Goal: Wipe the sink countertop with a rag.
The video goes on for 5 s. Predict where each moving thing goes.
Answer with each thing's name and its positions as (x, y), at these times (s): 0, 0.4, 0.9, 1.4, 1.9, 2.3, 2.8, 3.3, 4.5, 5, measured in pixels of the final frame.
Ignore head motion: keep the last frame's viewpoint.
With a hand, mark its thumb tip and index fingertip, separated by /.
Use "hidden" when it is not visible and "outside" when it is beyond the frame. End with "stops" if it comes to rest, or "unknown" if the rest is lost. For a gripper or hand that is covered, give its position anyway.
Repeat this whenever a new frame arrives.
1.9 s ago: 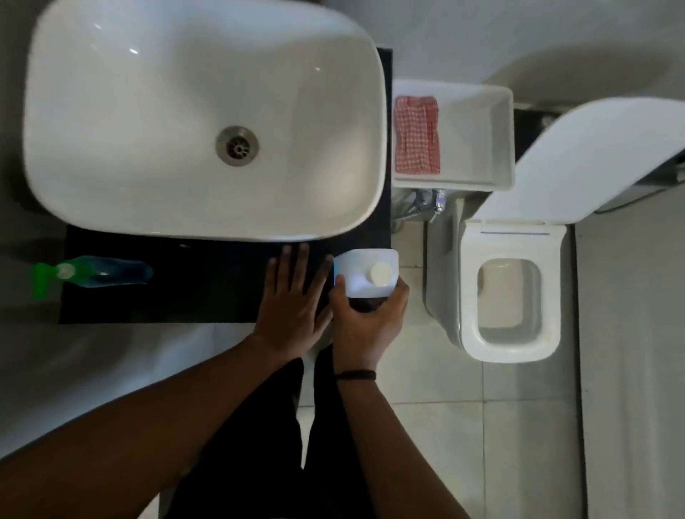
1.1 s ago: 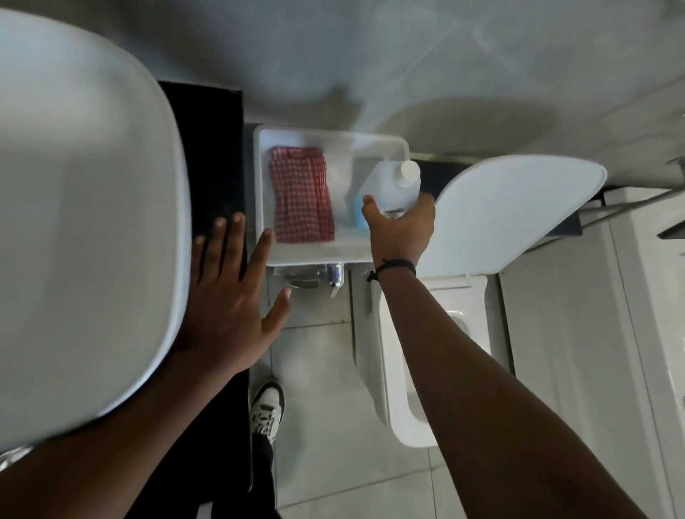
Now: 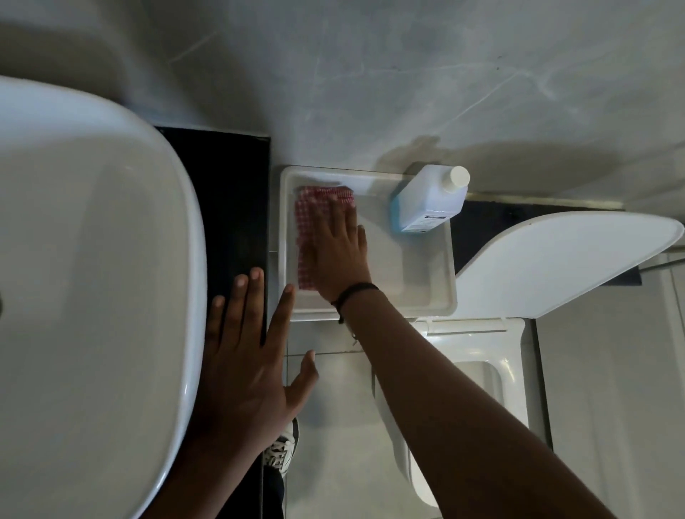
red checkered rag: (323, 233) (331, 229) (323, 317) (136, 504) outside outside outside (128, 518) outside outside
left hand: (305, 347)/(281, 280) (305, 350)/(281, 281) (277, 456)/(260, 381) outside/(13, 518) outside outside outside outside outside outside
right hand: (301, 239)/(320, 200) (317, 237)/(322, 194) (317, 333)/(311, 275) outside/(78, 477) outside outside outside outside/(109, 495) outside outside

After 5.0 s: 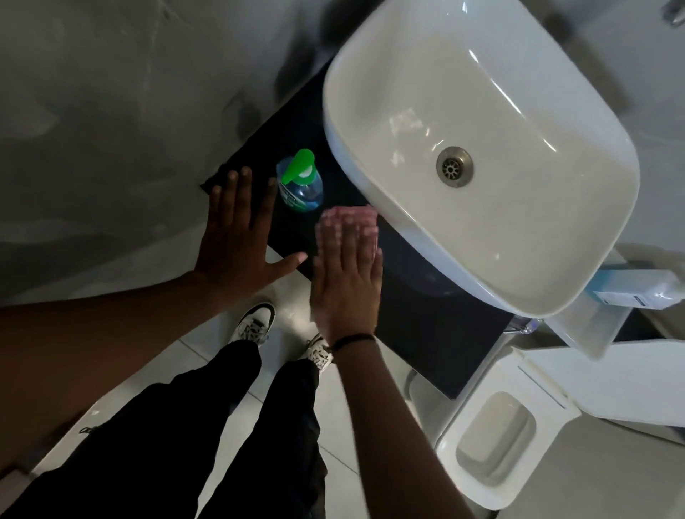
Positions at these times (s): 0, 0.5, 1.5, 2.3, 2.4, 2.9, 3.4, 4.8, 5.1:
red checkered rag: (347, 248) (446, 320) (355, 238) (348, 257) (359, 245) (400, 284) (393, 273) (486, 335) (404, 291)
left hand: (302, 249)/(265, 182) (303, 250)/(265, 182) (300, 247)/(259, 183) (274, 240)/(256, 184) (281, 240)/(257, 184) (340, 301)/(347, 256) (350, 296)/(348, 248) (376, 290)/(385, 242) (367, 282)/(374, 238)
right hand: (324, 258)/(337, 226) (434, 316)/(458, 301) (336, 246)/(356, 213) (328, 274)/(343, 240) (343, 253)/(367, 223) (381, 293)/(399, 265) (379, 292)/(377, 256) (470, 320)/(500, 318) (381, 281)/(407, 255)

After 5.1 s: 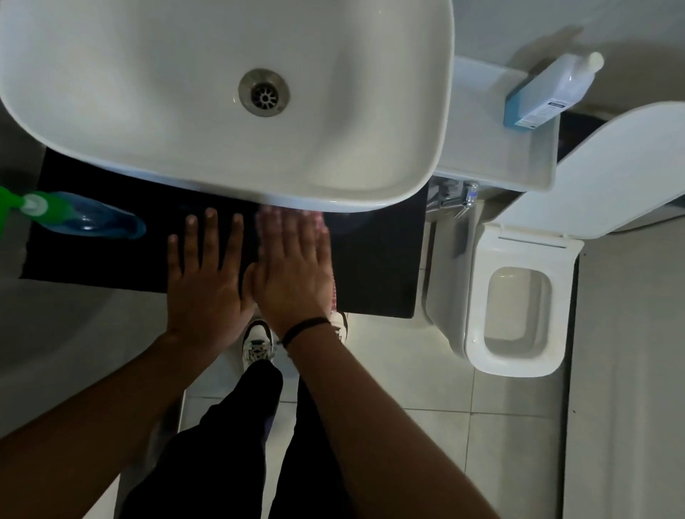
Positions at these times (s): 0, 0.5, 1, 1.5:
red checkered rag: (295, 248) (339, 250) (303, 253) (411, 257)
left hand: (251, 263)/(228, 217) (250, 262)/(229, 217) (250, 263)/(232, 218) (350, 285)/(356, 240)
right hand: (263, 253)/(275, 212) (305, 253)/(335, 225) (275, 270)/(288, 230) (409, 250)/(422, 223)

